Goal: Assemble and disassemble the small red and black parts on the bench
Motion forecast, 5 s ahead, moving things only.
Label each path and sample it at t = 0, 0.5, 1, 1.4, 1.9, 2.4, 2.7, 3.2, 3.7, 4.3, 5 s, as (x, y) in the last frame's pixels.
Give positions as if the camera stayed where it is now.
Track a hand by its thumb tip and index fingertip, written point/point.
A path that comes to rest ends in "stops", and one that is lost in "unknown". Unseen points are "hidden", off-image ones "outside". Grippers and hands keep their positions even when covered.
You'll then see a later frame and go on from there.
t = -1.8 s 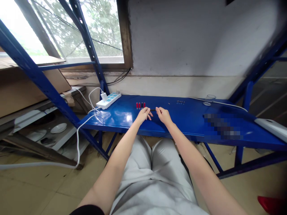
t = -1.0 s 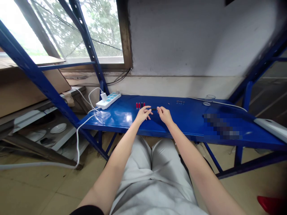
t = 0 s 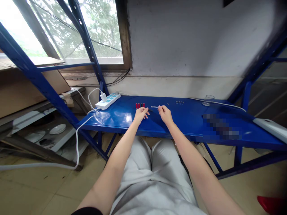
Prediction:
black pen grip piece: (148, 111) (151, 113) (151, 113) (152, 113) (155, 113) (168, 103) (167, 104) stops
clear plastic tube: (155, 107) (151, 109) (151, 109) (151, 111) (154, 111) (170, 102) (169, 103) stops
left hand: (148, 108)/(148, 111) (150, 109)/(150, 111) (151, 110)/(150, 112) (151, 111)/(151, 113) (150, 111)/(150, 110) (149, 111)/(149, 111) (148, 112)/(149, 112) (149, 112)/(150, 112) (149, 111)/(149, 112) (142, 107)/(142, 109) (138, 107)/(138, 108)
right hand: (159, 107)/(158, 111) (152, 114)/(152, 114) (152, 114)/(152, 115) (151, 115)/(151, 115) (153, 114)/(153, 115) (167, 105)/(167, 106) (167, 107)/(167, 107) (166, 106)/(167, 106) (169, 108)/(168, 108) (169, 109)/(171, 109) (143, 110)/(143, 105)

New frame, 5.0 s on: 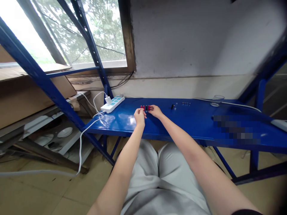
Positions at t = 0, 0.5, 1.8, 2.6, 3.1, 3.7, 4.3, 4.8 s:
red pen grip piece: (149, 108) (149, 108) (157, 112) (158, 113) (155, 112) (158, 114) (157, 116) (159, 116)
left hand: (143, 109)/(144, 110) (143, 109)/(144, 110) (155, 112)/(154, 112) (158, 114)/(157, 112) (154, 109)/(154, 113) (157, 112)/(155, 114) stops
right hand: (149, 112)/(148, 107) (148, 112)/(147, 108) (161, 112)/(157, 109) (162, 111)/(161, 114) (164, 110)/(162, 114) (163, 111)/(160, 111) (157, 116)/(156, 115) (155, 117)/(157, 119)

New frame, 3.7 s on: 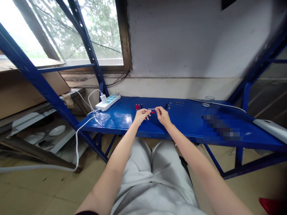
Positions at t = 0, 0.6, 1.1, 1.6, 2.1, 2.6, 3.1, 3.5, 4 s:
red pen grip piece: (152, 112) (151, 114) (153, 115) (157, 110) (170, 109) (168, 107) stops
clear plastic tube: (152, 109) (151, 110) (152, 113) (158, 108) (172, 107) (171, 105) stops
right hand: (157, 110)/(155, 110) (151, 115)/(150, 114) (150, 116)/(151, 117) (157, 112)/(157, 112) (169, 111)/(170, 111) (168, 109)/(169, 109) stops

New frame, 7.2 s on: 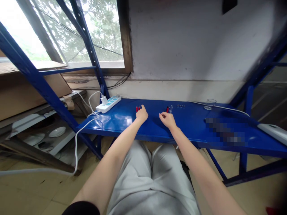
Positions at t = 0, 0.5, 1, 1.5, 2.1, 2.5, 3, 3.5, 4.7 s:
black pen grip piece: (142, 108) (152, 111) (154, 113) stops
left hand: (145, 112)/(142, 106) (151, 111)/(152, 109) (155, 112)/(156, 111) (154, 112)/(155, 111) (155, 112)/(155, 112) (154, 112)/(154, 114) (153, 112)/(153, 116) (153, 112)/(153, 111) (155, 113)/(154, 112)

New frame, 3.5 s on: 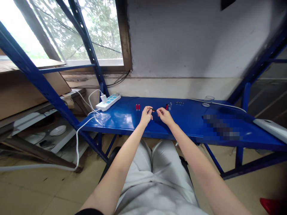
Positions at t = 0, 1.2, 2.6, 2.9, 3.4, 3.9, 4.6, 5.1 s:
left hand: (152, 109)/(152, 108) (154, 110)/(154, 109) (151, 109)/(151, 112) (150, 109)/(151, 113) stops

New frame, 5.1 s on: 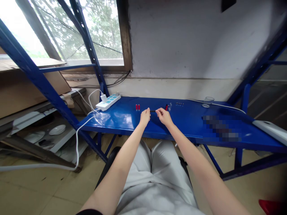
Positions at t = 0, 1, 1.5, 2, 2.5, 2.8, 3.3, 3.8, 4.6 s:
black pen grip piece: (152, 111) (153, 112) (153, 111) (152, 110) (150, 111) (150, 111) (153, 112) (155, 113) (164, 111)
clear plastic tube: (156, 111) (156, 111) (156, 110) (156, 110) (155, 110) (155, 110) (154, 108) (156, 110) (166, 109)
left hand: (150, 108)/(150, 114) (151, 111)/(152, 109) (150, 111)/(151, 109) (150, 110)/(150, 109) (147, 110)/(148, 108) (147, 110)/(148, 108) (153, 110)/(153, 110) (155, 111)/(154, 112) (149, 112)/(150, 110)
right hand: (157, 111)/(157, 114) (158, 110)/(157, 112) (158, 110)/(157, 112) (157, 110)/(156, 111) (157, 111)/(156, 110) (156, 112)/(156, 112) (158, 111)/(158, 111) (155, 114)/(155, 114) (162, 113)/(163, 114)

